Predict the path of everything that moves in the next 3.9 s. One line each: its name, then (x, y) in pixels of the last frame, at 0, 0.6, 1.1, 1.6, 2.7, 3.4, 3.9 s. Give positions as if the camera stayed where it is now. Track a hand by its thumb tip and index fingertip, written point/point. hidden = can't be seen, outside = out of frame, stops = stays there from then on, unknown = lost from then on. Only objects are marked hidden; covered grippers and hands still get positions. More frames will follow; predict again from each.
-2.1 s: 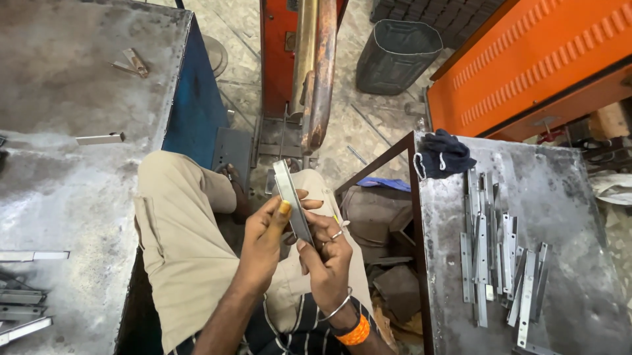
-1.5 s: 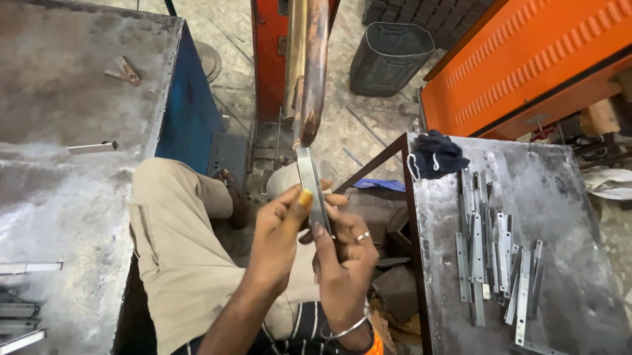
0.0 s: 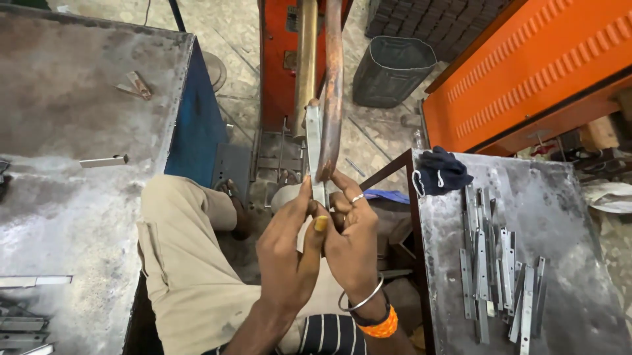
long steel channel assembly: (316, 160) (319, 182) (203, 234) outside hidden hidden hidden
short steel channel: (104, 161) (104, 161) (104, 161) (104, 161) hidden (123, 248) (152, 216)
left hand: (322, 216)/(307, 180) (317, 237)/(306, 201) (187, 240)/(218, 222) (24, 299)/(26, 319) (151, 162)/(114, 141) (151, 241)/(133, 232) (157, 215)/(155, 208)
right hand: (314, 207)/(324, 169) (317, 231)/(330, 193) (223, 277)/(227, 243) (194, 296)/(189, 279) (169, 175)/(163, 173) (178, 179)/(170, 175) (200, 212)/(192, 215)

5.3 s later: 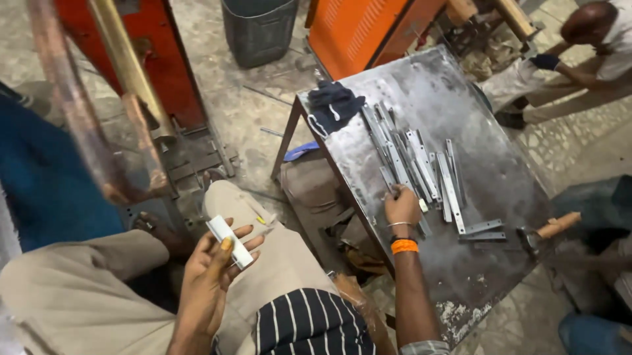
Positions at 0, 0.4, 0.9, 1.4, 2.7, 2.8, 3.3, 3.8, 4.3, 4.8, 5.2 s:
short steel channel: (229, 242) (254, 231) (263, 236) (245, 242) (32, 322) (32, 320) (9, 336) outside outside outside outside
steel channel strip with holes: (395, 192) (381, 187) (381, 190) (343, 189) (120, 266) (118, 265) (114, 271) stops
left hand: (226, 239)/(233, 222) (238, 235)/(240, 220) (244, 237)/(245, 223) (229, 240)/(233, 224) (103, 267)/(130, 240) (97, 264)/(125, 236) (87, 279)/(116, 246) (81, 285)/(112, 249) (87, 284)/(107, 246) (86, 283)/(131, 251) (81, 279)/(113, 245)
right hand: (387, 193)/(392, 187) (376, 198)/(382, 194) (383, 189)/(388, 190) (332, 180)/(345, 168) (137, 283)/(119, 261) (137, 281)/(119, 260) (142, 289)/(122, 264) (146, 285)/(132, 262) (151, 285)/(138, 262) (149, 285)/(137, 261) (156, 299)/(128, 263)

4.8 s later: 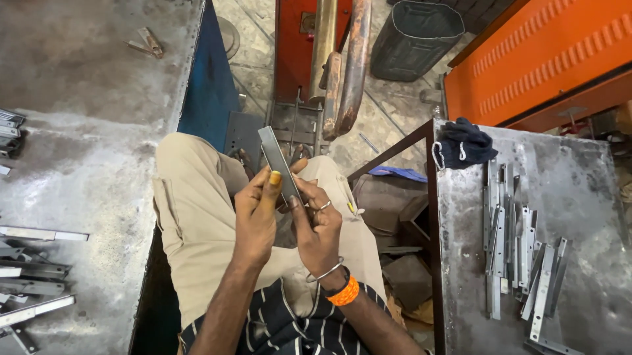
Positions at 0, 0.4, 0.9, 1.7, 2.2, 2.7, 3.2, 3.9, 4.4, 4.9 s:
short steel channel: (278, 164) (275, 169) (293, 170) (351, 167) (348, 161) (344, 142) (342, 152) (270, 175) hidden hidden
steel channel strip with holes: (282, 173) (278, 174) (298, 179) (353, 173) (348, 158) (338, 112) (340, 130) (274, 179) (285, 200) (290, 204)
left hand: (275, 173)/(298, 168) (268, 169)/(285, 157) (289, 179)/(305, 166) (348, 158)/(361, 155) (332, 160)/(328, 147) (349, 169)/(326, 129) (348, 195)/(329, 152) (236, 176)/(260, 154) (269, 207)/(277, 180) (297, 211)/(285, 185)
right hand: (293, 202)/(294, 179) (292, 215)/(289, 176) (305, 209)/(307, 188) (354, 194)/(357, 176) (345, 200)/(357, 154) (335, 162)/(346, 118) (337, 190)/(350, 149) (292, 225)/(297, 208) (329, 202)/(317, 203) (332, 204)/(325, 205)

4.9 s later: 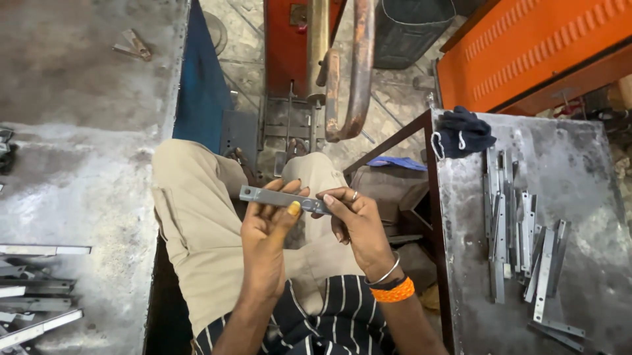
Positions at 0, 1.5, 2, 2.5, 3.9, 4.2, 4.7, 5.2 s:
steel channel strip with holes: hidden hidden hidden (499, 209) (463, 223) stops
steel channel strip with holes: hidden hidden hidden hidden (479, 210) (488, 192) (327, 192) (284, 201)
left hand: (293, 207)/(279, 181) (84, 214)/(72, 210) (339, 203)/(337, 188) (304, 190)/(305, 181) (315, 198)/(318, 192) (320, 198)/(322, 193) (303, 196)/(310, 191) (272, 190)/(280, 181)
right hand: (328, 197)/(321, 199) (276, 225)/(273, 219) (378, 190)/(377, 192) (484, 206)/(494, 207) (481, 211)/(482, 211) (488, 196)/(484, 200) (338, 198)/(349, 188) (291, 214)/(287, 202)

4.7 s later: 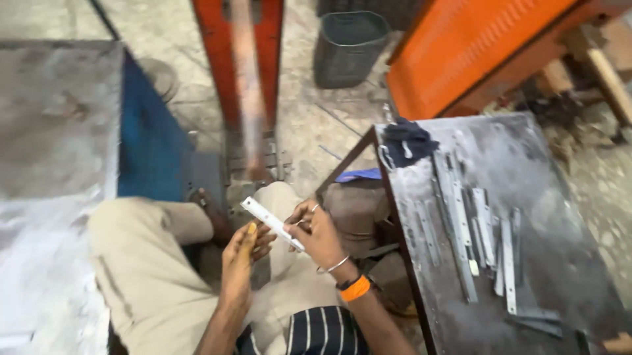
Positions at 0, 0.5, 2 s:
steel channel strip with holes: (274, 224) (229, 242) (443, 216)
left hand: (250, 232)/(259, 224) (215, 232)/(225, 221) (253, 226)/(259, 214)
right hand: (286, 228)/(296, 215) (235, 255)/(231, 242) (450, 226)/(454, 220)

